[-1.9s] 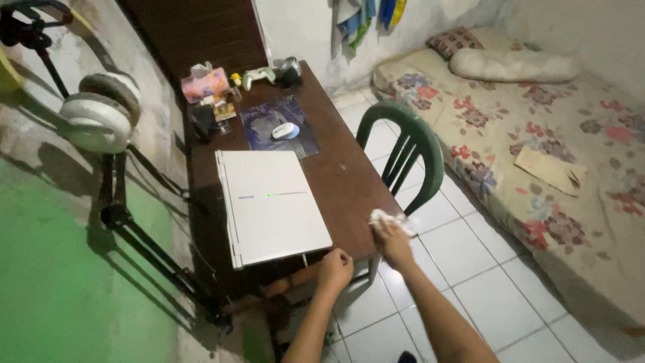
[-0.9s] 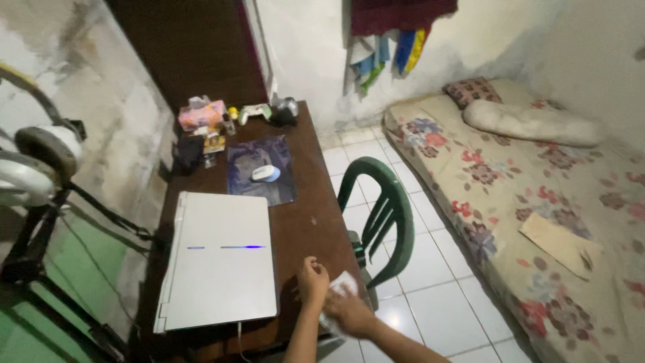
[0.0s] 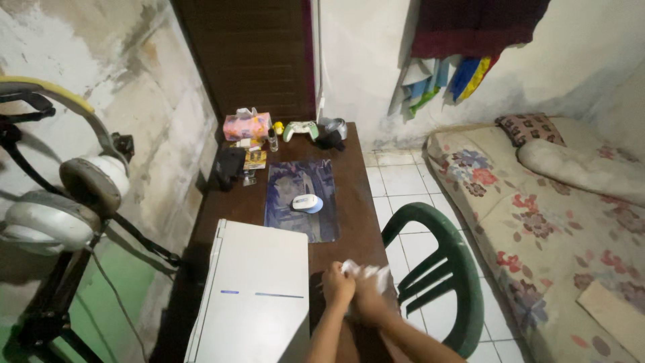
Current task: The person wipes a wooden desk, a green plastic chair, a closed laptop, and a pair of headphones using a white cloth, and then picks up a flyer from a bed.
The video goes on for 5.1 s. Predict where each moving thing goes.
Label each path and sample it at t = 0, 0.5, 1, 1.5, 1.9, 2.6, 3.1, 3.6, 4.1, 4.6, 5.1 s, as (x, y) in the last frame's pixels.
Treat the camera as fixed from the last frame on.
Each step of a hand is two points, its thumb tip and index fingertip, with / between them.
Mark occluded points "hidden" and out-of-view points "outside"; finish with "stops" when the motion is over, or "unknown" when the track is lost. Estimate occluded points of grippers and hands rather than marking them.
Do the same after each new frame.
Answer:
white wiping cloth: (367, 275) (369, 242) (362, 254) (355, 281) (350, 282) (363, 293) (362, 239) (359, 214) (345, 182) (335, 175) (325, 193)
left hand: (348, 274)/(341, 268) (342, 262)/(333, 257) (342, 262)/(330, 257) (334, 281)/(320, 275) (325, 295)/(311, 290) (332, 279)/(320, 277) (349, 259)/(335, 259) (347, 248)/(332, 247) (342, 237)/(322, 238) (332, 230)/(315, 236) (319, 233)/(304, 239)
right hand: (348, 299)/(344, 283) (362, 254)/(361, 234) (365, 270)/(359, 266) (356, 305)/(350, 301) (345, 305)/(332, 285) (355, 336)/(342, 319) (363, 250)/(346, 250) (363, 221)/(344, 216) (345, 196)/(331, 183) (340, 182)/(330, 179) (313, 202)/(306, 193)

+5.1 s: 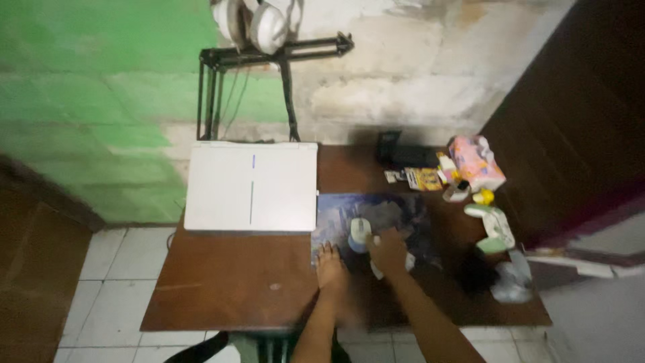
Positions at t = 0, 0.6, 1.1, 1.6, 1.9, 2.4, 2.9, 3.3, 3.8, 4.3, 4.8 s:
white wiping cloth: (389, 260) (372, 187) (341, 174) (327, 156) (340, 156) (349, 174) (359, 161) (357, 165) (413, 150) (411, 158) (410, 158)
left hand: (341, 260)/(332, 243) (348, 208)/(340, 201) (340, 186)/(331, 184) (334, 177)/(322, 173) (332, 182)/(321, 178) (389, 146)/(373, 129) (390, 144)/(384, 142) (394, 141)/(385, 141) (406, 178)/(399, 162) (406, 182)/(397, 171) (404, 179)/(396, 165)
right hand: (369, 243)/(384, 235) (373, 184)/(376, 174) (341, 184)/(332, 172) (327, 172)/(323, 169) (333, 172)/(333, 154) (344, 181)/(344, 169) (358, 146)/(355, 146) (354, 173)/(354, 162) (415, 155)/(412, 153) (417, 164)/(415, 164) (409, 165)/(407, 161)

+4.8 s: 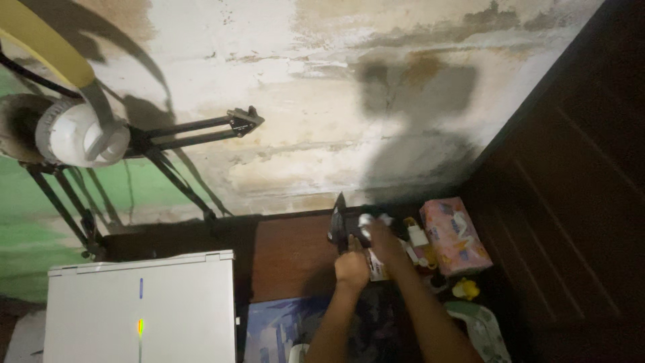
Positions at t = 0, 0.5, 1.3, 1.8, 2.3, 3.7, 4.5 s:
white wiping cloth: (371, 224) (333, 282) (257, 236) (267, 248) (247, 243) outside outside
left hand: (362, 258)/(352, 237) (308, 257)/(301, 248) (259, 286)/(247, 275) (266, 283)/(252, 274) (239, 318)/(233, 303) outside outside
right hand: (370, 234)/(368, 227) (324, 263)/(321, 253) (247, 260)/(246, 240) (266, 269)/(259, 252) (252, 254)/(241, 240) outside outside

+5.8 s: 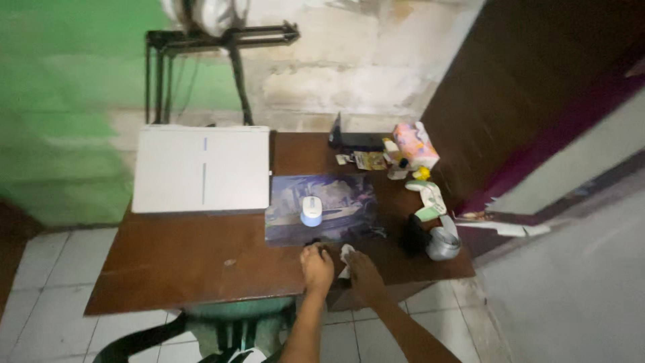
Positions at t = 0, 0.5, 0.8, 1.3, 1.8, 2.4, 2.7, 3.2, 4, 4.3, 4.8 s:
white wiping cloth: (347, 259) (382, 260) (431, 267) (450, 251) (452, 250) (420, 205) (414, 204) (418, 207) (411, 206) (413, 211) (417, 205)
small black fabric piece: (413, 236) (413, 236) (413, 236) (427, 226) (424, 221) (396, 188) (395, 189) (396, 188) (406, 176) (420, 184) (424, 180)
silver-grey round container: (442, 243) (442, 243) (442, 243) (454, 229) (451, 226) (423, 186) (416, 186) (416, 183) (417, 190) hidden hidden
left hand: (324, 251)/(318, 245) (363, 250)/(358, 242) (380, 243)/(378, 239) (428, 224)/(408, 220) (426, 225)/(415, 219) (397, 196)/(384, 188) (398, 195)/(383, 190) (399, 197)/(381, 188) (401, 186)/(393, 180) (413, 180)/(408, 173) (411, 189)/(418, 165)
right hand: (353, 267)/(350, 253) (388, 269)/(383, 257) (442, 259)/(444, 262) (462, 227)/(467, 247) (461, 235)/(455, 242) (431, 193)/(440, 196) (420, 191)/(434, 193) (425, 192)/(432, 192) (421, 193)/(425, 202) (425, 197)/(427, 200) (429, 186)/(435, 187)

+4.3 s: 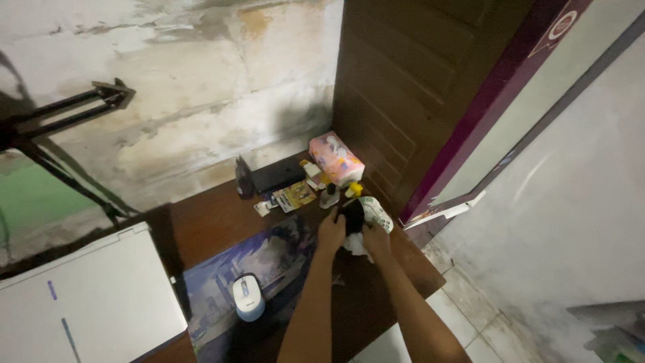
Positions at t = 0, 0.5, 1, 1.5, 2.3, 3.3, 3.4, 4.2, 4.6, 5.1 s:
white wiping cloth: (356, 244) (357, 242) (360, 237) (360, 239) (418, 251) (367, 315) (379, 313) outside outside outside
left hand: (342, 215)/(335, 206) (344, 229)/(342, 201) (350, 243)/(347, 209) (351, 238)/(343, 211) (350, 259)/(343, 244) (338, 309)/(331, 294) (329, 318)/(324, 302) outside/(213, 355) outside outside
right hand: (363, 225)/(366, 225) (362, 218)/(369, 213) (366, 217)/(370, 216) (365, 226)/(372, 220) (414, 259)/(413, 248) (351, 337)/(356, 313) (360, 337)/(370, 319) outside outside outside

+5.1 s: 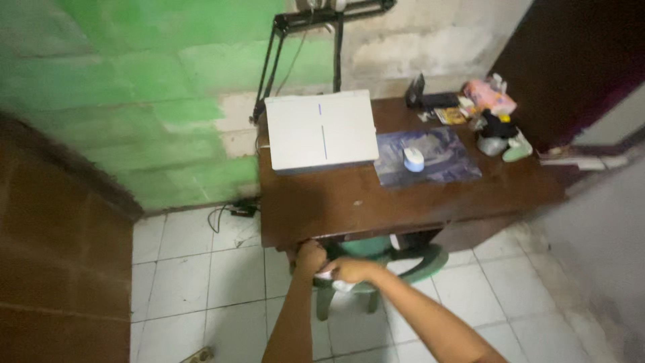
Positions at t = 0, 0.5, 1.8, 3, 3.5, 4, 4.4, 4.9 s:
white wiping cloth: (336, 279) (355, 270) (422, 351) (405, 311) (365, 309) (390, 289) (432, 323) (432, 308)
green plastic chair: (368, 265) (361, 263) (394, 315) (413, 346) (424, 358) (427, 362) (426, 362) outside
left hand: (319, 244)/(318, 244) (338, 268)/(333, 268) (412, 354)/(402, 347) (362, 295)/(360, 297) (356, 289)/(352, 281) (354, 280)/(347, 273) (357, 278)/(347, 275) (356, 285)/(346, 283)
right hand: (335, 280)/(324, 274) (358, 280)/(360, 274) outside/(420, 354) (407, 307)/(408, 302) (354, 311)/(365, 301) (375, 284)/(389, 281) (422, 310)/(439, 315) (432, 313)/(435, 316)

